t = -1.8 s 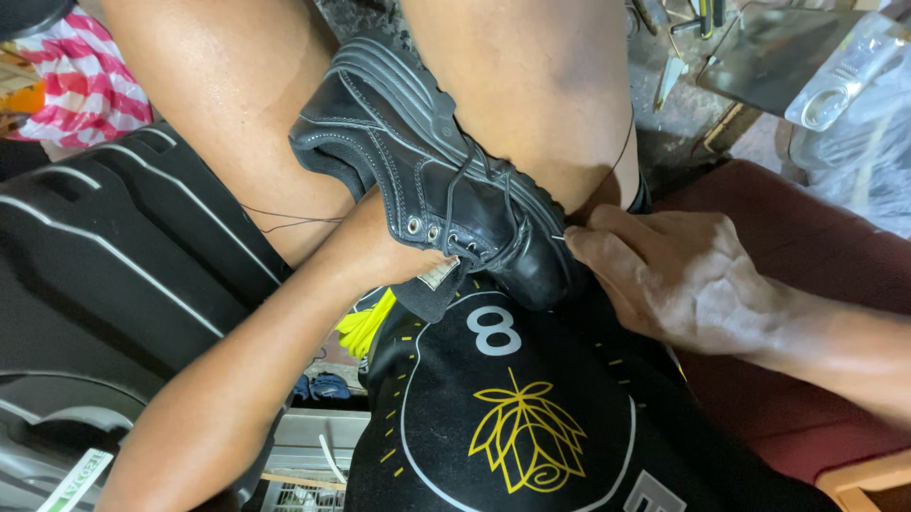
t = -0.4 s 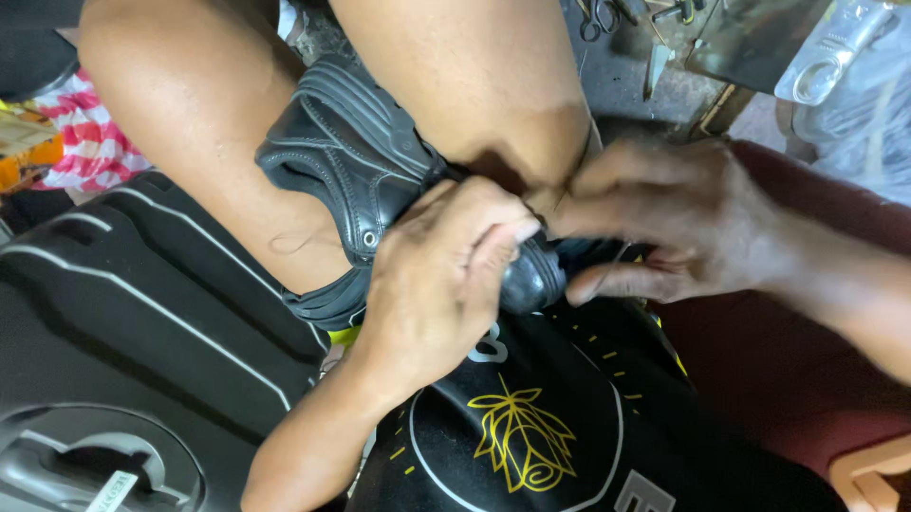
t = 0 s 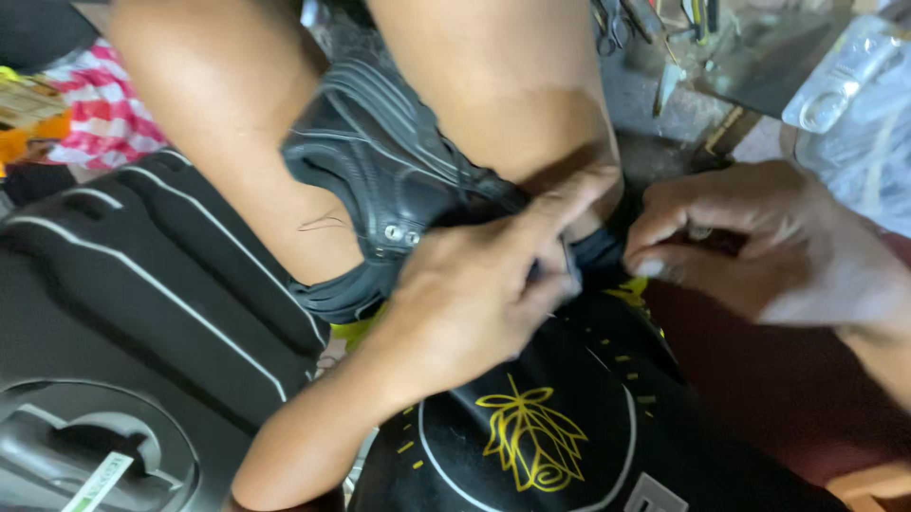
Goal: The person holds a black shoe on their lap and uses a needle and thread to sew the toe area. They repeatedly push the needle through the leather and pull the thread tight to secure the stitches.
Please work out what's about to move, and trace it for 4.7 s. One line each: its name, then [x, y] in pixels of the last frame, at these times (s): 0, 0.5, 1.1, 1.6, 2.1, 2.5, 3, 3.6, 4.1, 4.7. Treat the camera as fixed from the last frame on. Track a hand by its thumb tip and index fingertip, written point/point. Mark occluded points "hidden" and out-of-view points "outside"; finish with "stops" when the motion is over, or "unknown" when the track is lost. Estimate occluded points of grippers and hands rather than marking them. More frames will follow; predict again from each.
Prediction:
black leather shoe: [420, 185] [435, 175] [462, 187] [468, 181] [468, 180] [457, 190] [463, 184] [466, 181] [462, 178] [441, 172]
sewing awl needle: hidden hidden [658, 197] [600, 226] [597, 227] [639, 253] [610, 227] [599, 232] [674, 161] [533, 205]
black thread: [325, 223] [343, 206] [616, 170] [376, 213] [295, 164] [314, 210] [330, 251] [592, 208] [310, 233] [323, 246]
left hand: [563, 286]/[595, 163] [603, 290]/[577, 115] [360, 213]/[371, 185] [342, 237]/[344, 235] [383, 244]/[392, 210] [436, 243]/[431, 226] [207, 205]/[206, 252] [452, 248]/[442, 232] [440, 226]/[441, 205] [459, 255]/[443, 241]
right hand: [635, 275]/[634, 262] [827, 218]/[829, 186] [652, 275]/[637, 192] [555, 284]/[576, 199] [557, 288]/[578, 199] [636, 308]/[621, 187] [592, 296]/[606, 174] [605, 270]/[619, 233] [651, 183]/[632, 217] [518, 223]/[550, 233]

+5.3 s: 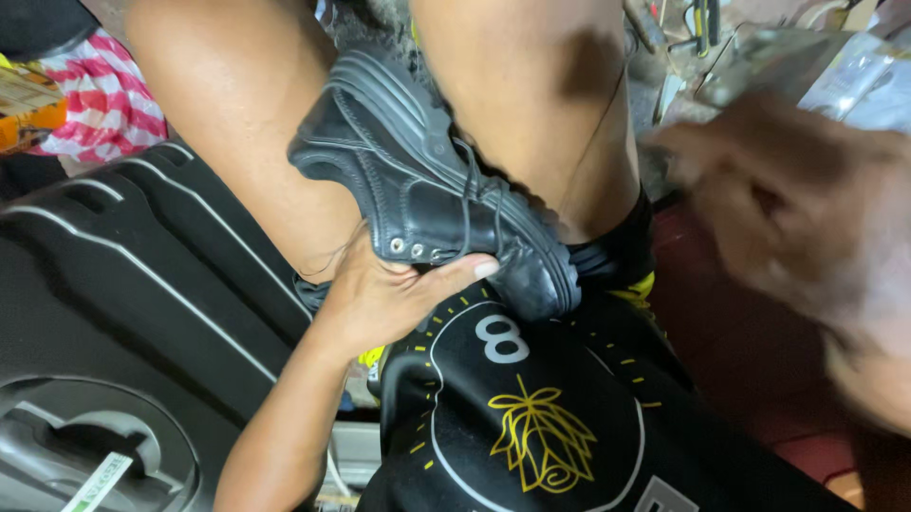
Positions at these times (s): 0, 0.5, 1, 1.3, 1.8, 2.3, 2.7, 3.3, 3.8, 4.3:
black leather shoe: [438, 196] [436, 193] [432, 186] [425, 183] [428, 201] [428, 201] [428, 201] [437, 196] [454, 189] [445, 189]
sewing awl needle: [540, 230] [553, 245] [552, 245] [538, 246] [558, 241] [578, 235] [611, 222] [594, 234] [575, 241] [561, 241]
black thread: [598, 128] [586, 141] [586, 141] [586, 141] [321, 247] [335, 229] [345, 216] [478, 173] [603, 134] [590, 132]
left hand: [494, 268]/[481, 247] [489, 270]/[477, 243] [511, 276]/[473, 229] [507, 271]/[475, 228] [230, 242]/[223, 260] [377, 241]/[363, 229] [342, 262]/[336, 256] [419, 259]/[410, 245] [430, 225]/[424, 199] [469, 246]/[465, 224]
right hand: [689, 159]/[674, 153] [615, 264]/[569, 234] [619, 278]/[568, 234] [577, 267]/[558, 242] [577, 251]/[591, 239] [595, 249]/[596, 226] [636, 237]/[625, 223] [618, 251]/[616, 232] [602, 253]/[596, 235] [595, 255]/[595, 245]

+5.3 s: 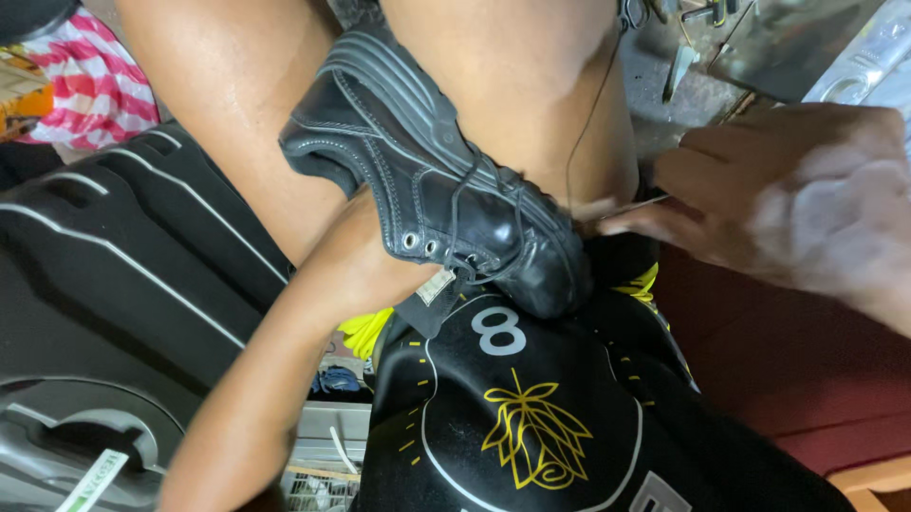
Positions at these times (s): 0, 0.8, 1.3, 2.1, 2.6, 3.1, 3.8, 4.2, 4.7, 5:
black leather shoe: [434, 182] [429, 165] [418, 173] [396, 172] [451, 184] [450, 173] [443, 185] [442, 180] [411, 175] [413, 179]
sewing awl needle: [641, 203] [628, 226] [620, 242] [602, 226] [591, 216] [585, 217] [626, 242] [565, 225] [485, 202] [538, 154]
black thread: [591, 117] [615, 94] [608, 111] [593, 143] [622, 127] [315, 197] [297, 213] [302, 202] [290, 218] [283, 214]
left hand: [458, 237]/[457, 204] [536, 232]/[547, 215] [594, 276]/[571, 132] [506, 269]/[517, 205] [431, 240]/[405, 242] [194, 220]/[197, 202] [445, 242]/[439, 220] [433, 249]/[435, 226] [439, 263]/[436, 249] [436, 281]/[438, 241]
right hand: [617, 237]/[684, 220] [590, 291]/[581, 203] [610, 279]/[608, 255] [624, 251]/[591, 201] [546, 286]/[569, 175] [547, 281]/[566, 182] [603, 286]/[602, 140] [601, 232]/[610, 234] [478, 216]/[528, 233] [523, 198]/[552, 228]

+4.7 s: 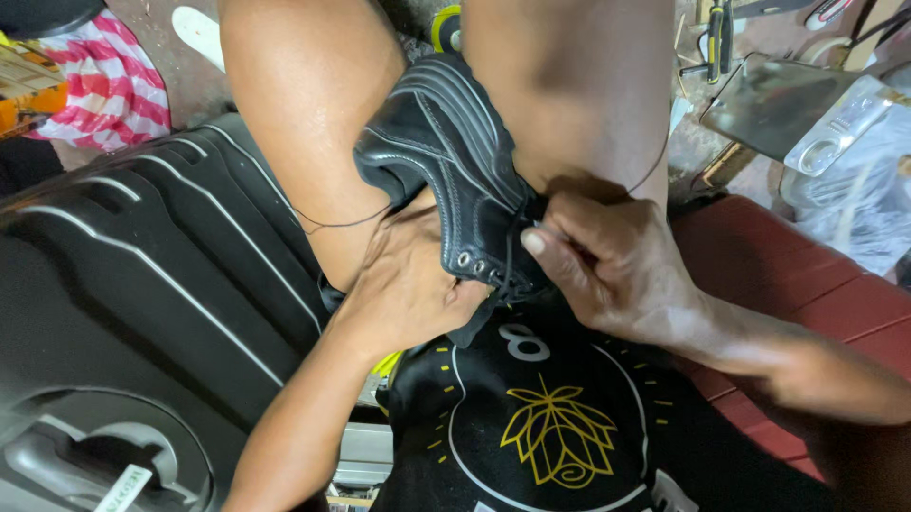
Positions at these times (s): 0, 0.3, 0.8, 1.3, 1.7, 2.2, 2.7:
black leather shoe: [463, 192] [478, 197] [490, 210] [484, 205] [483, 194] [471, 191] [489, 201]
sewing awl needle: [538, 223] [593, 184] [588, 225] [584, 259] [585, 255] [590, 253] [595, 252]
black thread: [342, 223] [345, 220] [362, 217] [347, 213] [347, 213] [347, 213] [350, 225]
left hand: [478, 277]/[477, 263] [488, 295]/[491, 257] [533, 283]/[514, 253] [536, 283]/[517, 250] [547, 282]/[517, 248] [550, 270]/[519, 242] [252, 238]/[227, 235]
right hand: [532, 236]/[575, 255] [576, 223]/[597, 252] [703, 231]/[679, 213] [654, 285]/[608, 248] [668, 292]/[604, 242] [599, 275]/[600, 253] [617, 258]/[628, 241]

